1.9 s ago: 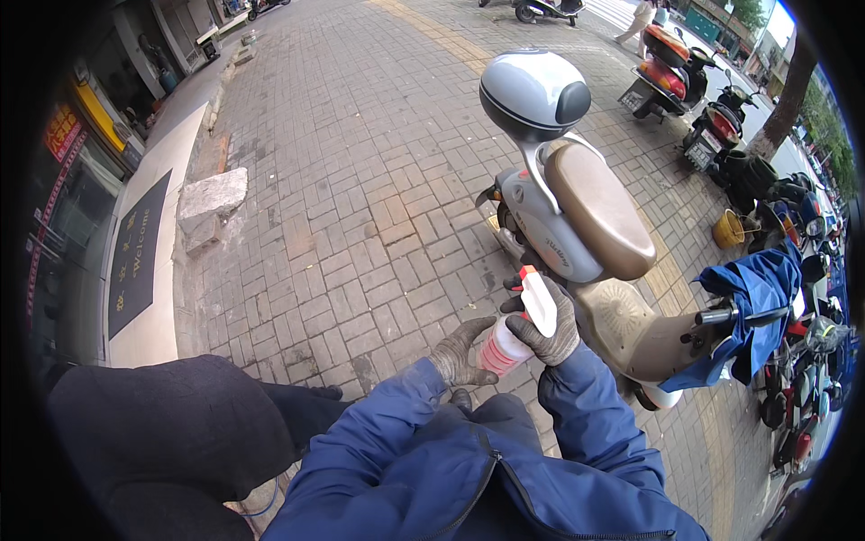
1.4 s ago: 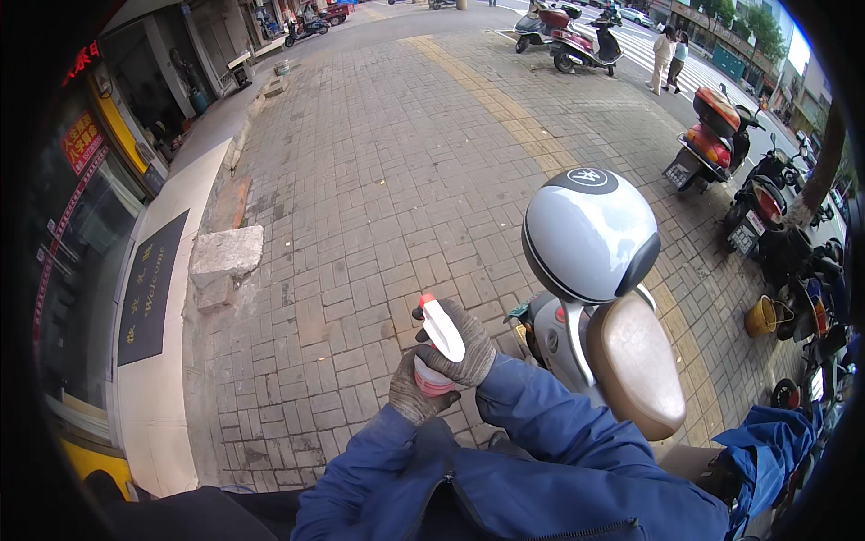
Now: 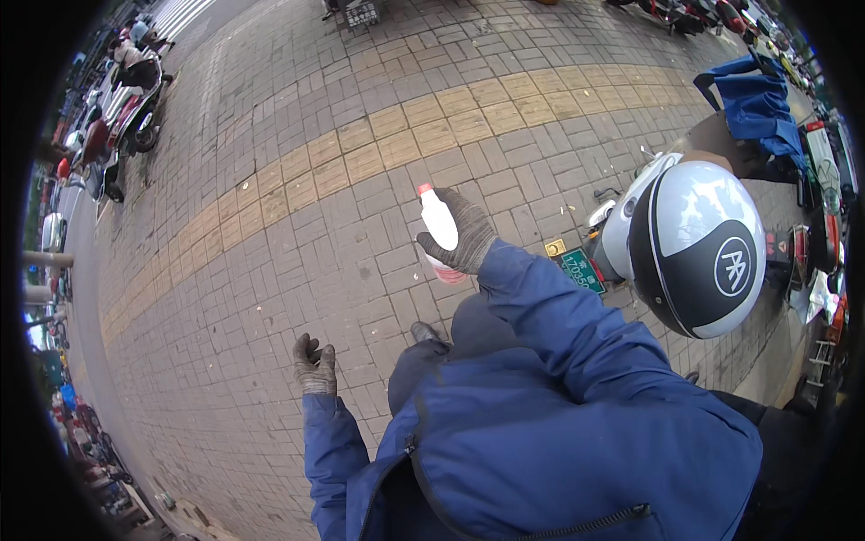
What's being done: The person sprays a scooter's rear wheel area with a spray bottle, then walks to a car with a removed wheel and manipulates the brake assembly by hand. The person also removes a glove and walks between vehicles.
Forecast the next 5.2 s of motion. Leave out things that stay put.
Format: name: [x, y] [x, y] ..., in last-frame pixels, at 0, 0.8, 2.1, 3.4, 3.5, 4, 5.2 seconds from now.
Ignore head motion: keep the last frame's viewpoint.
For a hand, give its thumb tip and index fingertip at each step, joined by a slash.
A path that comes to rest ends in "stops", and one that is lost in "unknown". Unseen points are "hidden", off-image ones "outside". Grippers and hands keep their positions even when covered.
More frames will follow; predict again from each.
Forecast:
spray bottle with white head and red nozzle: [442, 243] [564, 183] [566, 230] [576, 235] [580, 245] [570, 241] [577, 247]
left hand: [329, 351]/[305, 335] [488, 127]/[496, 114] [546, 192]/[560, 199] stops
right hand: [421, 238]/[429, 193] [563, 171]/[584, 171] [572, 225]/[580, 234] [586, 231]/[598, 243] [588, 240]/[597, 255] [580, 237]/[589, 249] [588, 242]/[595, 256]

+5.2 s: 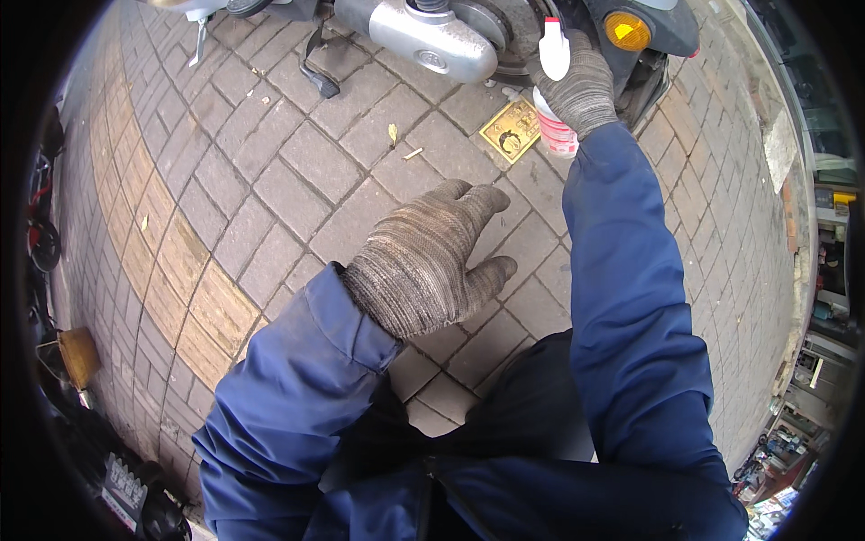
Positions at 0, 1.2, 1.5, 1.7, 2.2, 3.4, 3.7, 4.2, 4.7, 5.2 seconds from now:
spray bottle with white head and red nozzle: [553, 91] [546, 98] [557, 104] [564, 130] [539, 96] [559, 110] [540, 95] [547, 83] [555, 117] [539, 96]
left hand: [501, 264]/[492, 200] [501, 276]/[493, 209] [497, 270]/[486, 203] [506, 273]/[497, 207] [506, 281]/[501, 213] [502, 285]/[495, 218] [500, 284]/[492, 218] [501, 280]/[491, 212] [510, 280]/[500, 213] [501, 280]/[496, 216]
right hand: [528, 64]/[562, 40] [522, 50]/[558, 23] [533, 70]/[563, 45] [543, 92]/[567, 64] [514, 62]/[543, 27] [538, 72]/[564, 46] [515, 52]/[538, 26] [525, 60]/[558, 28] [536, 84]/[561, 57] [511, 55]/[535, 29]

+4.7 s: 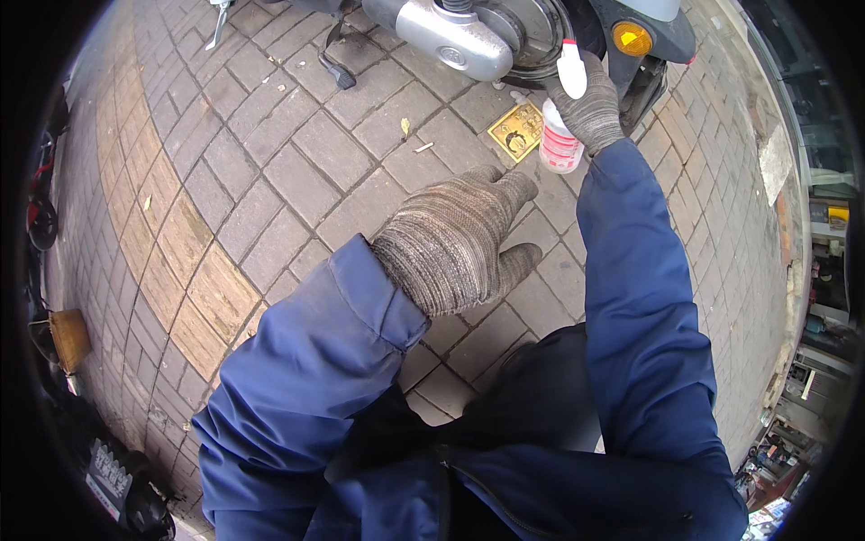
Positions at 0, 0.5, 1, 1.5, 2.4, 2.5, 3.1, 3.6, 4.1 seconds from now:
spray bottle with white head and red nozzle: [562, 116] [550, 94] [549, 80] [563, 122] [550, 83] [550, 85] [555, 106] [545, 98] [523, 96]
right hand: [547, 85]/[570, 62] [528, 56]/[550, 34] [531, 53]/[563, 24] [548, 90]/[569, 66] [531, 47]/[566, 23] [530, 50]/[564, 26] [536, 73]/[562, 46] [519, 62]/[548, 28] [494, 64]/[520, 16]

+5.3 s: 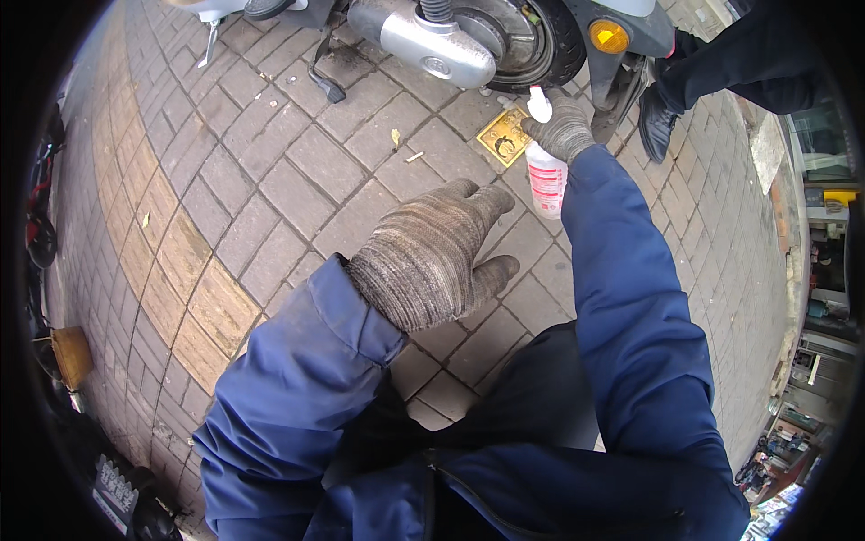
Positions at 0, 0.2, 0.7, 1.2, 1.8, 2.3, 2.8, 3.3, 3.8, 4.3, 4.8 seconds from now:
spray bottle with white head and red nozzle: [545, 162] [549, 145] [543, 161] [541, 166] [536, 161] [488, 160] [464, 176] [453, 185] [445, 174] [411, 145] [412, 126]
gray knit work glove: hidden hidden hidden hidden hidden hidden hidden hidden hidden [523, 225] [472, 227]
left hand: [503, 261]/[495, 201] [504, 263]/[497, 201] [507, 260]/[499, 198] [506, 262]/[499, 199] [507, 264]/[500, 203] [495, 207]/[460, 127] [483, 177]/[468, 124] [481, 170]/[459, 113] [477, 164]/[450, 109] [441, 131]/[397, 93] [405, 107]/[382, 92]
right hand: [523, 119]/[544, 97] [535, 111]/[555, 83] [526, 129]/[542, 107] [525, 134]/[544, 115] [522, 129]/[543, 107] [460, 150]/[489, 102] [449, 179]/[463, 108] [491, 159]/[484, 124] [494, 187]/[483, 154] [455, 226]/[443, 161] [423, 175]/[402, 147]

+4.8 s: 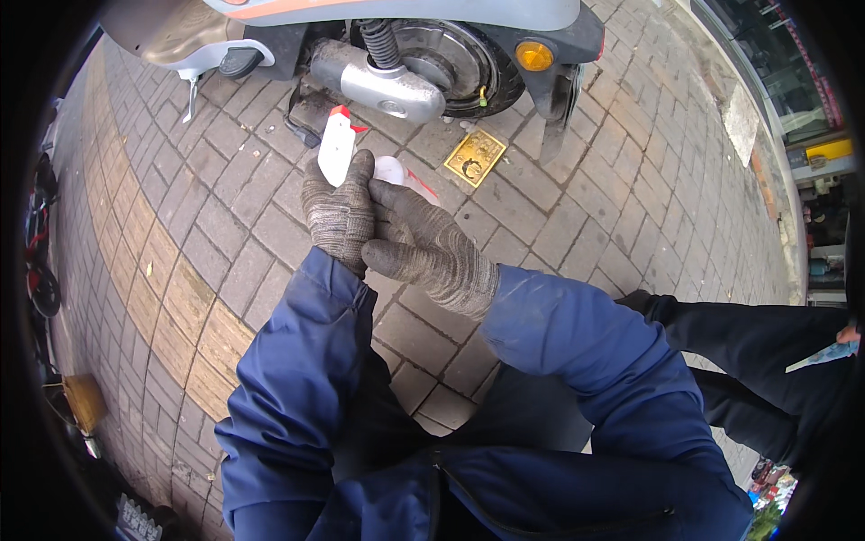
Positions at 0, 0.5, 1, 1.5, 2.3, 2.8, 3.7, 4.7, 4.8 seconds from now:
spray bottle with white head and red nozzle: [372, 169] [368, 153] [354, 157] [355, 192] [430, 210] [201, 404] hidden hidden hidden
gray knit work glove: [430, 249] [449, 238] [483, 277] [391, 265] [439, 302] outside hidden hidden hidden
blue banknote: [823, 356] [823, 356] [823, 356] [823, 356] hidden [757, 493] outside hidden hidden
left hand: [363, 154]/[344, 143] [358, 135]/[349, 130] [315, 122]/[300, 122] [349, 174]/[323, 157] [435, 188]/[411, 155] [214, 399]/[164, 242] unknown
right hand: [371, 215]/[363, 190] [384, 243]/[365, 192] [475, 291]/[435, 256] [509, 248]/[510, 231] [813, 296]/[809, 276] [738, 460]/[742, 446] outside unknown

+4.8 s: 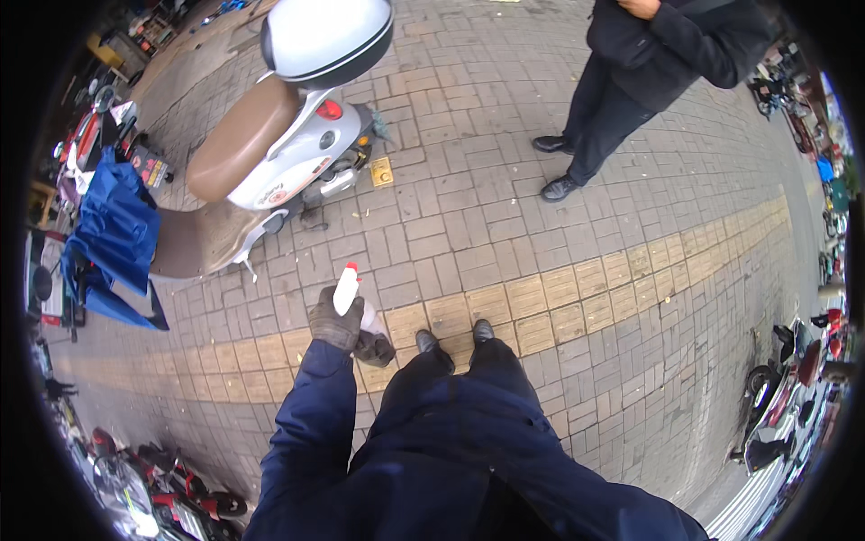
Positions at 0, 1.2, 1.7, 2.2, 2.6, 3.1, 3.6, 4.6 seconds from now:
spray bottle with white head and red nozzle: [358, 306] [375, 290] [397, 246] [397, 203] [377, 204] [381, 191] stops
gray knit work glove: [374, 349] [383, 337] [410, 284] [404, 225] [373, 232] stops
left hand: [357, 303]/[339, 291] [378, 289]/[362, 275] [403, 247]/[389, 236] [406, 207]/[390, 204] [373, 229]/[369, 228] [372, 223]/[368, 219] stops
right hand: [540, 382]/[538, 385] [517, 431]/[518, 430] [475, 281]/[481, 243] [392, 215]/[389, 183] [371, 199]/[374, 189] [373, 184]/[376, 174] stops

